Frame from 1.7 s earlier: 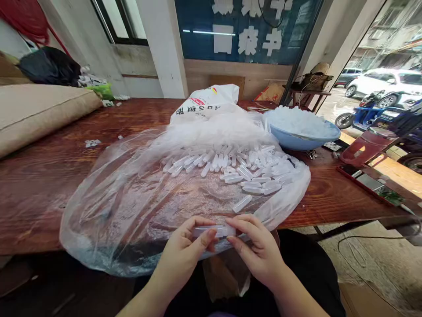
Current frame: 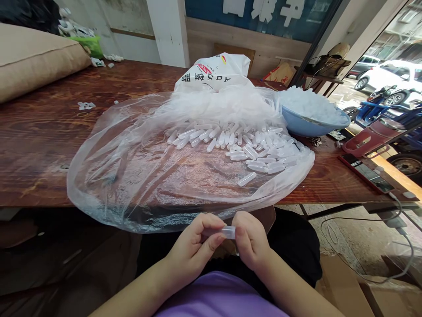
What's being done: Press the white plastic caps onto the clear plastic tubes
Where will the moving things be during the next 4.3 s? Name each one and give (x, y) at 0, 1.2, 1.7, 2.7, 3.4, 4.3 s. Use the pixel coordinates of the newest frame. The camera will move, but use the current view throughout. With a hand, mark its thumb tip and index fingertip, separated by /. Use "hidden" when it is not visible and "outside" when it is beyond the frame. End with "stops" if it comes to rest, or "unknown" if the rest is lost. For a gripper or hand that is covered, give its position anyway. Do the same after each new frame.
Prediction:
clear plastic tube with white cap: (224, 232) (199, 231) (196, 214) (204, 234) (222, 235) (221, 234)
clear plastic tube with white cap: (247, 179) (245, 183) (211, 204) (218, 238) (237, 236) (233, 232)
left hand: (219, 234)/(222, 228) (220, 235)/(218, 240) (211, 212)/(216, 199) (225, 244)/(227, 246) (232, 244)/(233, 240) (230, 236)/(224, 240)
right hand: (235, 227)/(234, 241) (256, 178)/(242, 176) (218, 194)/(213, 191) (234, 244)/(219, 240) (244, 232)/(236, 232) (236, 216)/(239, 241)

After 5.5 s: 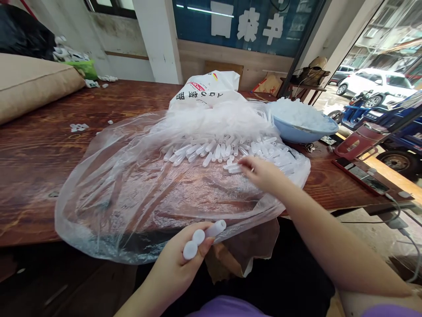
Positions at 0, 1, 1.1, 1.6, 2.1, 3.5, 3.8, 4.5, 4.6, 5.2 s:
clear plastic tube with white cap: (189, 251) (195, 254) (200, 254) (218, 259) (224, 262) hidden hidden hidden hidden hidden
clear plastic tube with white cap: (198, 238) (206, 248) (211, 249) (228, 260) (233, 263) hidden hidden hidden hidden hidden
clear plastic tube: (215, 229) (220, 246) (227, 248) (241, 262) (244, 267) (245, 238) hidden hidden hidden hidden
clear plastic tube: hidden (243, 184) (243, 184) (243, 184) (243, 184) (243, 184) (243, 184) (233, 198) (232, 200) (217, 221)
left hand: (213, 238)/(213, 231) (224, 254)/(223, 256) (229, 256)/(226, 263) (244, 274)/(229, 283) (242, 277)/(232, 281) unknown
right hand: (242, 168)/(238, 167) (234, 234)/(225, 220) (233, 264)/(225, 245) (238, 272)/(244, 266) (241, 246)/(254, 277) (253, 225)/(247, 228) (285, 195)/(280, 200) (265, 153)/(265, 150) (267, 151)/(266, 148) (247, 227)/(235, 212)

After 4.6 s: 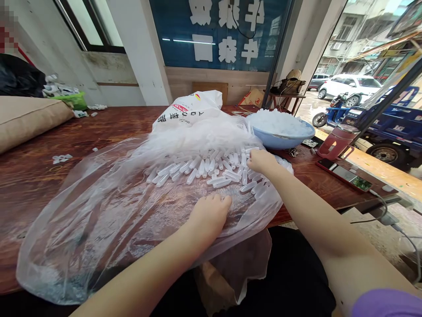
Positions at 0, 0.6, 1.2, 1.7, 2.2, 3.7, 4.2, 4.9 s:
clear plastic tube: (216, 217) (197, 244) (211, 254) (219, 263) (225, 288) (222, 289) (224, 274) hidden
left hand: (221, 211)/(226, 209) (203, 241)/(200, 246) (213, 243)/(208, 258) (221, 248)/(216, 272) (225, 262)/outside (231, 288)/(226, 310) (233, 265)/(224, 291) (224, 187)/(226, 185)
right hand: (250, 162)/(250, 159) (224, 248)/(207, 234) (233, 271)/(219, 263) (242, 286)/(232, 289) (246, 302)/(234, 306) (230, 261)/(240, 291) (229, 252)/(234, 277) (231, 177)/(229, 180)

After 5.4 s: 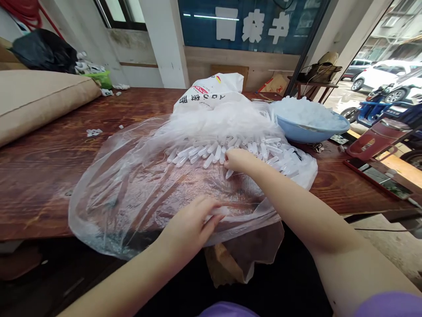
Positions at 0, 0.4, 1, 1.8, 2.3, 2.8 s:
clear plastic tube: (218, 212) (217, 236) (233, 254) (246, 253) hidden hidden
clear plastic tube: (229, 173) (229, 173) (229, 173) (229, 173) (227, 165) (229, 215)
left hand: (220, 214)/(224, 207) (215, 227)/(221, 237) (229, 247)/(236, 251) (244, 257)/(249, 258) (229, 168)/(222, 167) (218, 221)/(223, 220)
right hand: (228, 163)/(227, 162) (221, 241)/(210, 230) (240, 245)/(245, 258) (251, 229)/(254, 256) (255, 229)/(258, 237) (233, 159)/(232, 156)

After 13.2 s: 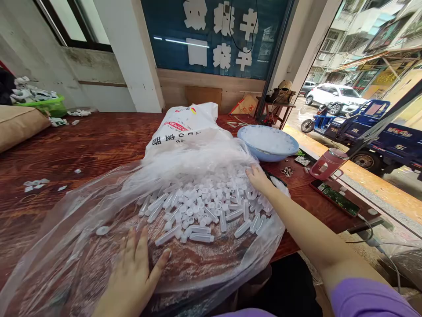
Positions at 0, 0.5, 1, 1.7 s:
clear plastic tube: hidden hidden (169, 273) (123, 283)
left hand: (162, 253)/(146, 228) (166, 249)/(158, 226) (174, 277)/(183, 250) (123, 269)/(140, 261)
right hand: (245, 171)/(247, 167) (230, 178)/(229, 171) (169, 285)/(155, 259) (164, 274)/(162, 263)

